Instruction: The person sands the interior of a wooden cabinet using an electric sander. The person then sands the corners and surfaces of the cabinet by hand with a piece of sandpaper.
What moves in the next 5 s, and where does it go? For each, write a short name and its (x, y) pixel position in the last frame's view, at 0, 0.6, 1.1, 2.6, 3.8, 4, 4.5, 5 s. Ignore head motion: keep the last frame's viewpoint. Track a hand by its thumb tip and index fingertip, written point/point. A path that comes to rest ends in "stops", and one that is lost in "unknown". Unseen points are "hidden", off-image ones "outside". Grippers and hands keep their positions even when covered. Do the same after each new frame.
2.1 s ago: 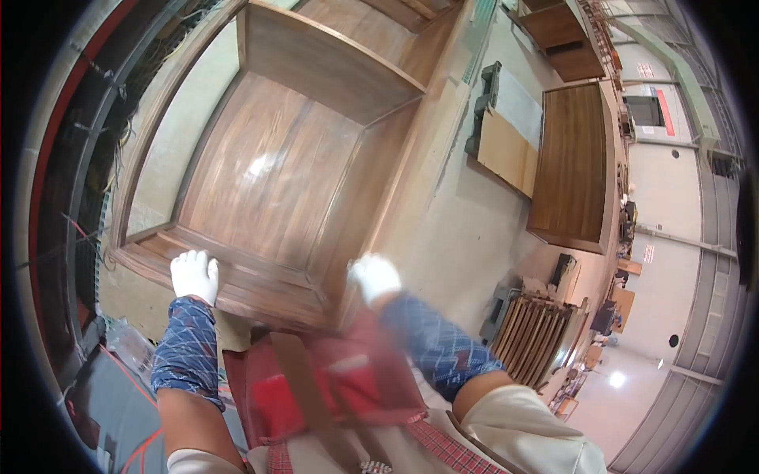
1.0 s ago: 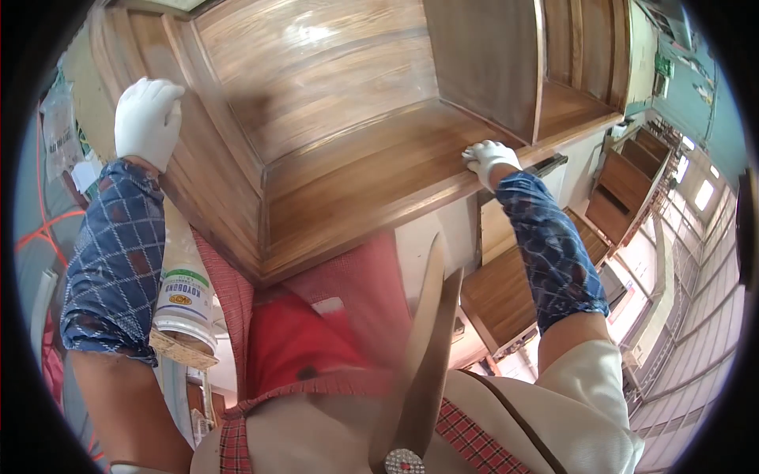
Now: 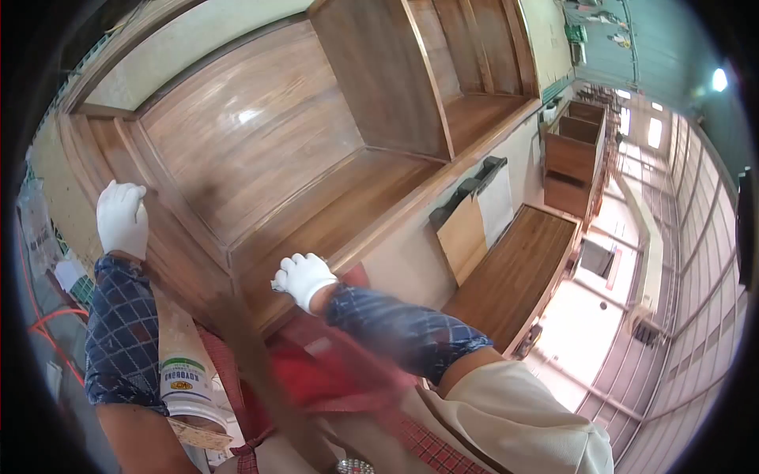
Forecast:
small folded piece of sandpaper: (276, 284) (473, 146) (485, 122) (532, 102) (509, 114) (487, 128) (506, 114) (533, 106)
left hand: (135, 203)/(141, 191) (259, 115)/(262, 94) (417, 58)/(397, 58) (398, 71)/(392, 69) (411, 70)/(409, 68) (409, 69)/(407, 67) (381, 73)/(381, 71) (379, 64)/(380, 51)
right hand: (283, 286)/(284, 283) (477, 148)/(473, 145) (488, 127)/(483, 122) (529, 100)/(528, 101) (515, 117)/(509, 116) (497, 136)/(492, 136) (510, 117)/(507, 115) (535, 108)/(532, 104)

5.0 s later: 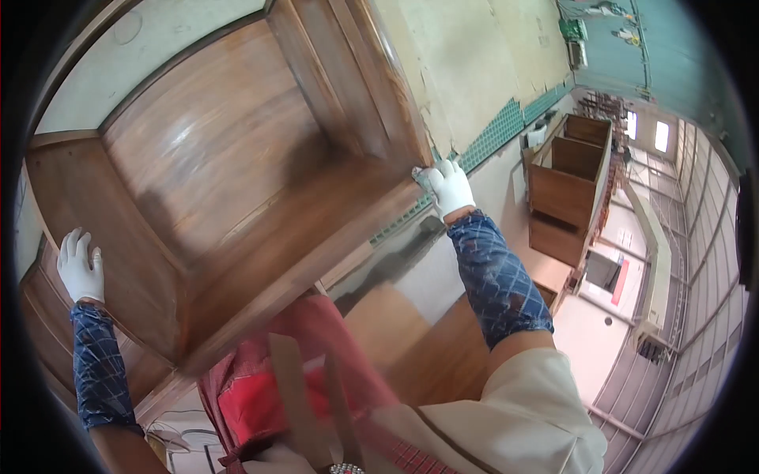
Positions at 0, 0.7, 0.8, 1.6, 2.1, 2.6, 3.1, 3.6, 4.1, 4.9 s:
small folded piece of sandpaper: (421, 179) (419, 181) (378, 198) (363, 58) (400, 129) outside outside (384, 77) (324, 251) (240, 314)
left hand: (88, 251)/(82, 235) (90, 248)/(88, 241) (88, 256)/(86, 250) (91, 269)/(88, 260) (78, 259)/(56, 265) (82, 267)/(72, 276) (83, 281)/(74, 294) (76, 268)/(63, 287) (75, 248)/(65, 263) (86, 248)/(78, 256)
right hand: (428, 183)/(417, 175) (422, 180)/(415, 173) (386, 209)/(386, 206) (376, 60)/(371, 54) (400, 126)/(394, 119) outside outside (390, 79)/(382, 73) (328, 255)/(331, 255) (245, 320)/(246, 320)

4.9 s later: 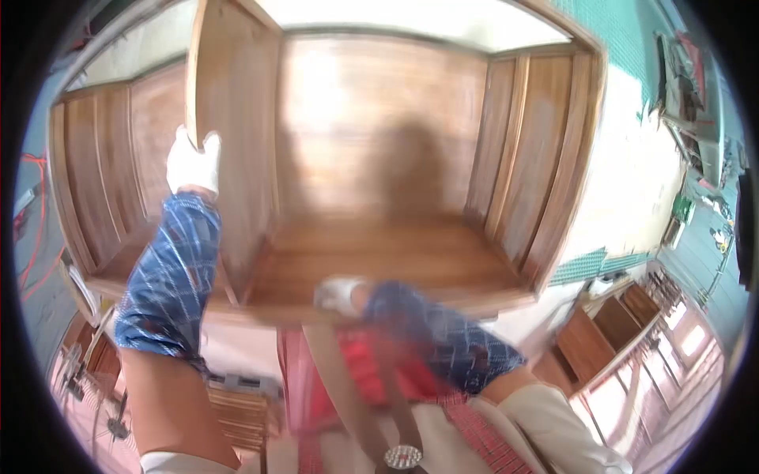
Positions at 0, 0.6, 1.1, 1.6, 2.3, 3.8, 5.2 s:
small folded piece of sandpaper: (323, 296) (440, 277) (319, 249) (248, 290) (282, 211) (444, 212) (427, 218)
left hand: (213, 134)/(195, 131) (225, 176)/(208, 166) (210, 201)/(207, 204) (228, 208)/(218, 205) (220, 237)/(200, 215) (162, 242)/(151, 228) (166, 255)/(148, 237)
right hand: (326, 305)/(322, 303) (437, 281)/(437, 271) (331, 254)/(314, 250) (250, 298)/(246, 300) (281, 212)/(278, 213) (449, 211)/(447, 210) (433, 217)/(431, 217)

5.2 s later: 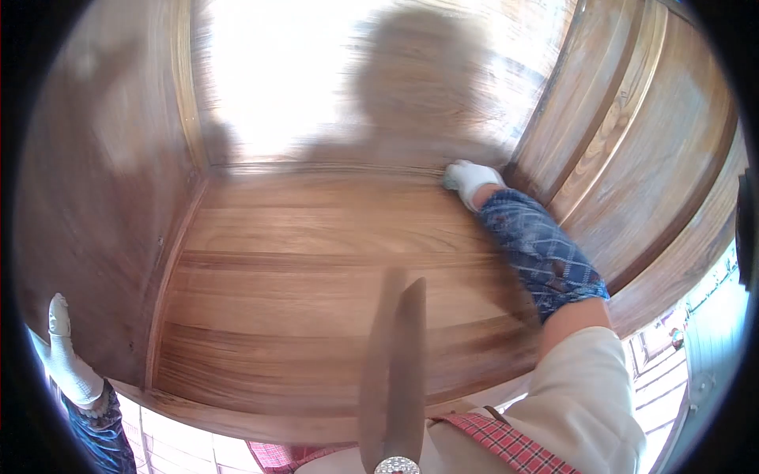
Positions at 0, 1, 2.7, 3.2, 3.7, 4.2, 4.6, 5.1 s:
small folded piece of sandpaper: (449, 180) (185, 379) hidden hidden (645, 189) (655, 261) (654, 349) (556, 290)
left hand: (54, 313)/(34, 290) (74, 312)/(45, 273) unknown
right hand: (459, 181)/(455, 178) (195, 362)/(187, 363) (523, 216)/(523, 210) (538, 233)/(537, 226) (654, 211)/(651, 195) (659, 263)/(662, 250) (627, 366)/(670, 339) unknown

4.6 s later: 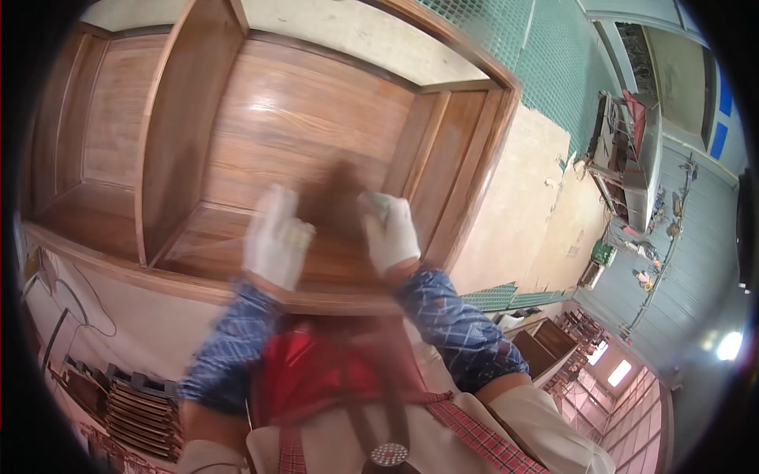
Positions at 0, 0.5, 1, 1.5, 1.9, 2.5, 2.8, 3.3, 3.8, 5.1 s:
small folded piece of sandpaper: (375, 210) (361, 235) (389, 213) (416, 111) (379, 164) (423, 141) (424, 100) (449, 110) (497, 107) (466, 103)
left hand: (293, 222)/(286, 189) (357, 209)/(353, 206) (390, 208)/(389, 211) (412, 114)/(414, 112) (386, 163)/(387, 163) (423, 139)/(427, 128) (439, 106)/(440, 109) (443, 114)/(444, 115) (482, 110)/(487, 104) (460, 107)/(464, 98)
right hand: (370, 222)/(376, 201) (497, 168)/(523, 146) (504, 93)/(515, 82) (508, 106)/(518, 89) (507, 107)/(519, 95) (510, 108)/(520, 97) (508, 110)/(523, 97) (503, 112)/(525, 95) (502, 106)/(521, 90) (502, 100)/(516, 89)

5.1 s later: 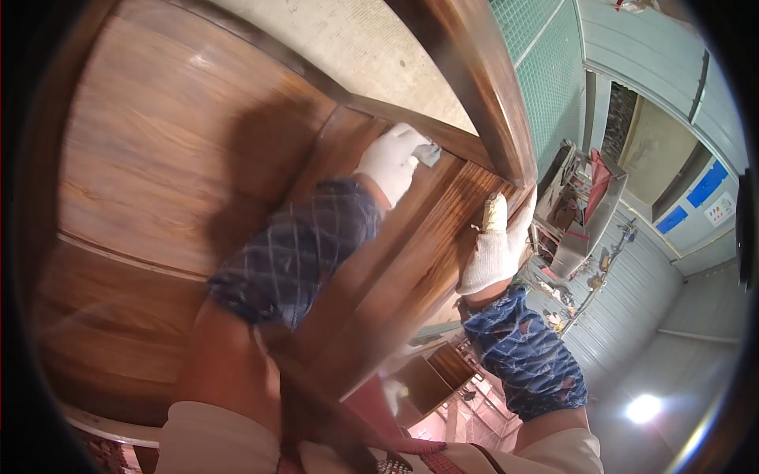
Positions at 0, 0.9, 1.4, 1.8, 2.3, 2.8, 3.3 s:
small folded piece of sandpaper: (427, 154) (384, 217) (419, 164) (424, 198) (397, 326) (405, 331) (371, 345)
left hand: (414, 159)/(426, 145) (376, 220)/(382, 201) (409, 160)/(414, 156) (411, 204)/(419, 189) (401, 318)/(414, 313) (426, 322)/(425, 309) (374, 347)/(369, 343)
right hand: (501, 195)/(527, 173) (494, 205)/(536, 182) (492, 201)/(532, 180) (496, 201)/(528, 181) (484, 218)/(498, 197) (528, 203)/(526, 176) (510, 163)/(496, 139)

